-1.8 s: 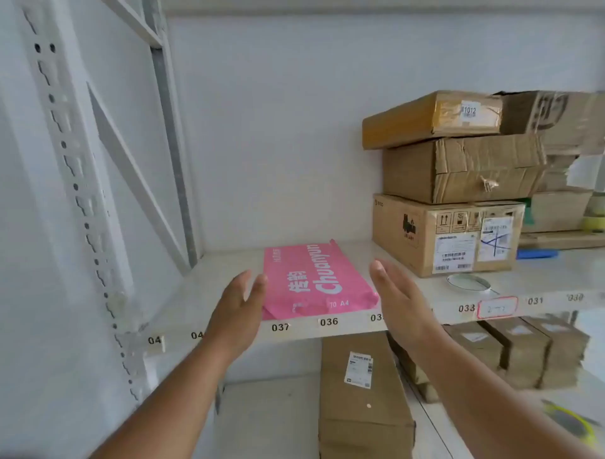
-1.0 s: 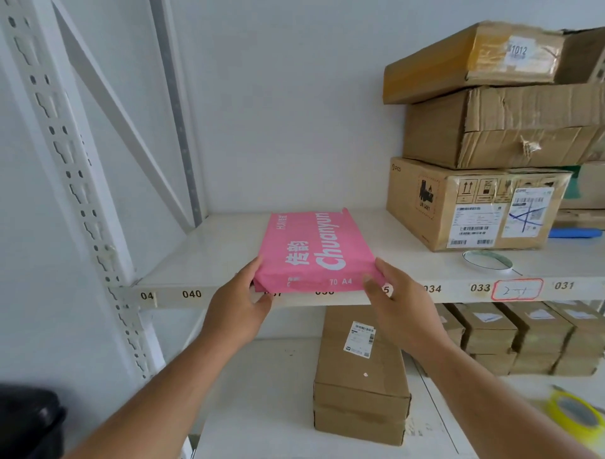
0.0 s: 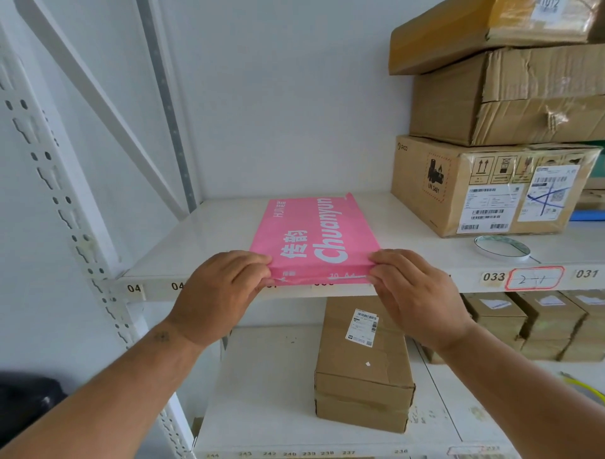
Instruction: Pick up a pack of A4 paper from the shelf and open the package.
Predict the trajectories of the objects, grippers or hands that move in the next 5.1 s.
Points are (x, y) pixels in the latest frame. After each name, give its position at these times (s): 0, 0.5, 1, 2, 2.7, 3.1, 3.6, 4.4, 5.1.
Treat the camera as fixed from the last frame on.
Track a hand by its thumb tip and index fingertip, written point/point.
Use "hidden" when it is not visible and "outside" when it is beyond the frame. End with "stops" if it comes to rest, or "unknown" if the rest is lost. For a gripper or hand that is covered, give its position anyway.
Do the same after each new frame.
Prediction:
left hand: (268, 276)/(259, 267) (265, 262)/(258, 256) (280, 259)/(276, 260) (297, 260)/(253, 235) (298, 255)/(265, 239) (296, 253)/(253, 237) (284, 277)/(239, 248) (268, 270)/(246, 244) (255, 280)/(252, 257)
right hand: (375, 273)/(377, 271) (384, 261)/(383, 259) (371, 255)/(369, 258) (369, 266)/(372, 241) (362, 258)/(367, 240) (371, 258)/(383, 251) (365, 293)/(372, 257) (377, 298)/(379, 290) (390, 296)/(382, 305)

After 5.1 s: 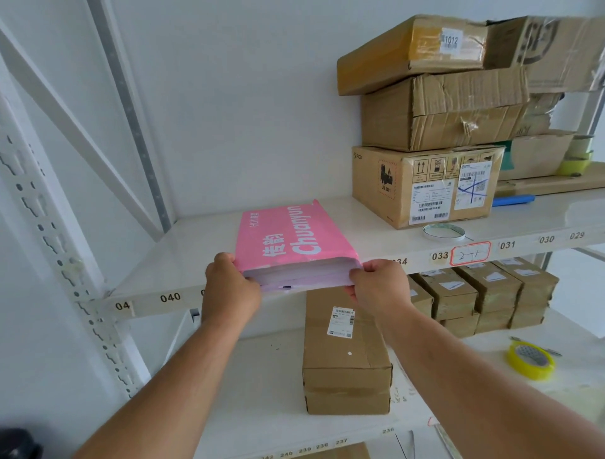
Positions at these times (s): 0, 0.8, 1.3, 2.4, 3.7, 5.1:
left hand: (242, 282)/(236, 262) (240, 281)/(233, 239) (274, 267)/(285, 254) (288, 271)/(286, 253) (291, 264)/(296, 247) (297, 253)/(297, 238)
right hand: (359, 280)/(354, 289) (360, 269)/(377, 263) (295, 297)/(298, 299) (300, 284)/(300, 278) (296, 278)/(297, 277) (308, 270)/(313, 279)

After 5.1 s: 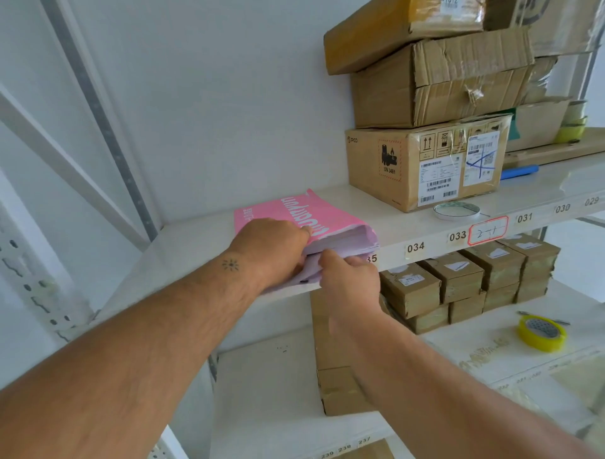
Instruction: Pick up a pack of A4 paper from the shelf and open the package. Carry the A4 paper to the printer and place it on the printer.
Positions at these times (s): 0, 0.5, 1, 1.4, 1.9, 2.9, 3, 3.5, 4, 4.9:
pink A4 paper package: (301, 232) (297, 230) (293, 231) (307, 247) (297, 312) hidden hidden hidden hidden hidden
stack of white A4 sheets: (323, 263) (320, 289) (343, 318) (445, 390) (503, 453) outside outside hidden hidden hidden
left hand: (306, 247)/(303, 232) (306, 254)/(313, 230) (306, 258)/(313, 231) (265, 256)/(254, 240) outside/(382, 386) outside outside unknown
right hand: (322, 265)/(332, 275) (338, 295)/(338, 288) (374, 339)/(369, 330) (518, 433)/(512, 409) outside outside unknown

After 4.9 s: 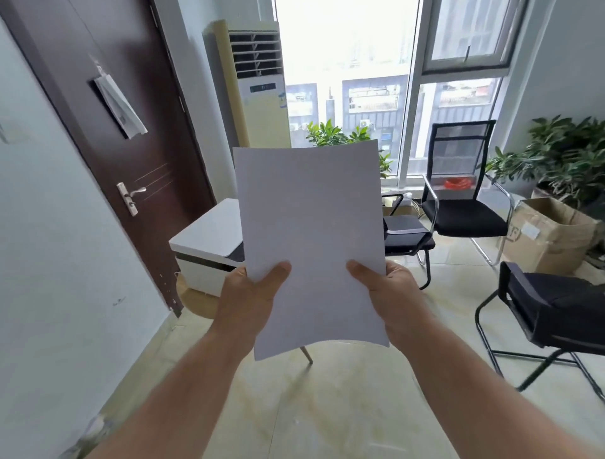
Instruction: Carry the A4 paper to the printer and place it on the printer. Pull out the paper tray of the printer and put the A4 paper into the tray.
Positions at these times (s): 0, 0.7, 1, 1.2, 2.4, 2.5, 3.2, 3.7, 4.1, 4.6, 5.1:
stack of white A4 sheets: (313, 244) (301, 195) (312, 182) (317, 177) (250, 197) (248, 200) (235, 226) stops
left hand: (285, 264)/(284, 267) (285, 199)/(284, 204) (302, 184)/(301, 189) (312, 179)/(312, 182) (253, 198)/(249, 197) (250, 201)/(245, 201) (232, 225)/(221, 227) (229, 230)/(214, 234) (240, 242)/(232, 241) (262, 273)/(257, 277) (259, 282)/(247, 293)
right hand: (350, 264)/(349, 265) (326, 200)/(325, 201) (336, 185)/(334, 186) (341, 178)/(338, 179) (268, 186)/(267, 188) (263, 187)/(263, 191) (249, 210)/(248, 213) (254, 207)/(256, 202) (272, 207)/(274, 205) (293, 228)/(293, 230) (290, 244)/(289, 239)

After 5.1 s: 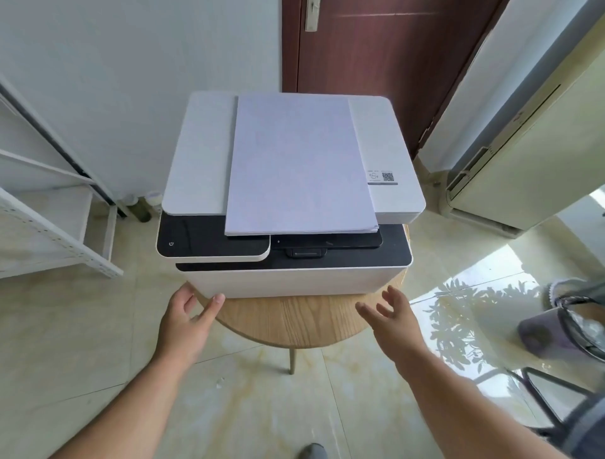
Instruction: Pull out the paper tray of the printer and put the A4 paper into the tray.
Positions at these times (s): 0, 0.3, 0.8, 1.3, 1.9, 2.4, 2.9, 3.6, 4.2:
right hand: (361, 300)/(387, 282) (360, 287)/(380, 275) (359, 286)/(376, 281) (360, 286)/(380, 281) (359, 287)/(381, 283) (360, 288)/(382, 284) (359, 289)/(382, 284) (362, 288)/(384, 291) (362, 287)/(376, 288)

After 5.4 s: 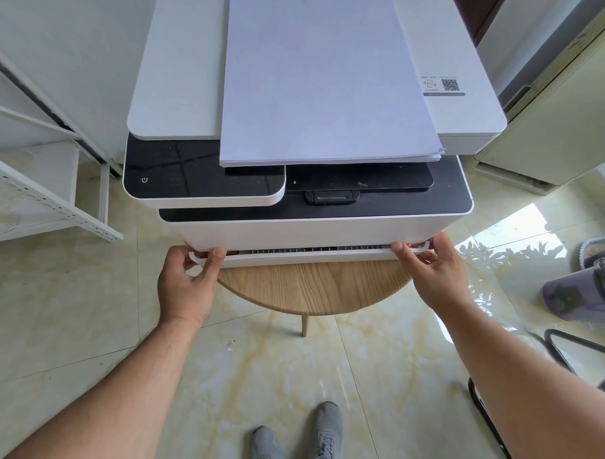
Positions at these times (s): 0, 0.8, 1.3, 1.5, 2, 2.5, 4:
printer paper tray: (308, 255) (308, 254) (311, 262) (312, 262) (318, 268) (321, 286) (324, 318)
left hand: (217, 246)/(203, 254) (219, 248)/(204, 257) (217, 247)/(207, 262) (213, 246)/(206, 258) (218, 271)/(213, 279) (219, 315)/(213, 319) (217, 387)/(202, 374)
right hand: (396, 243)/(412, 243) (396, 243)/(411, 241) (395, 243)/(413, 258) (398, 244)/(413, 252) (413, 263)/(415, 270) (420, 313)/(424, 332) (430, 364)/(424, 379)

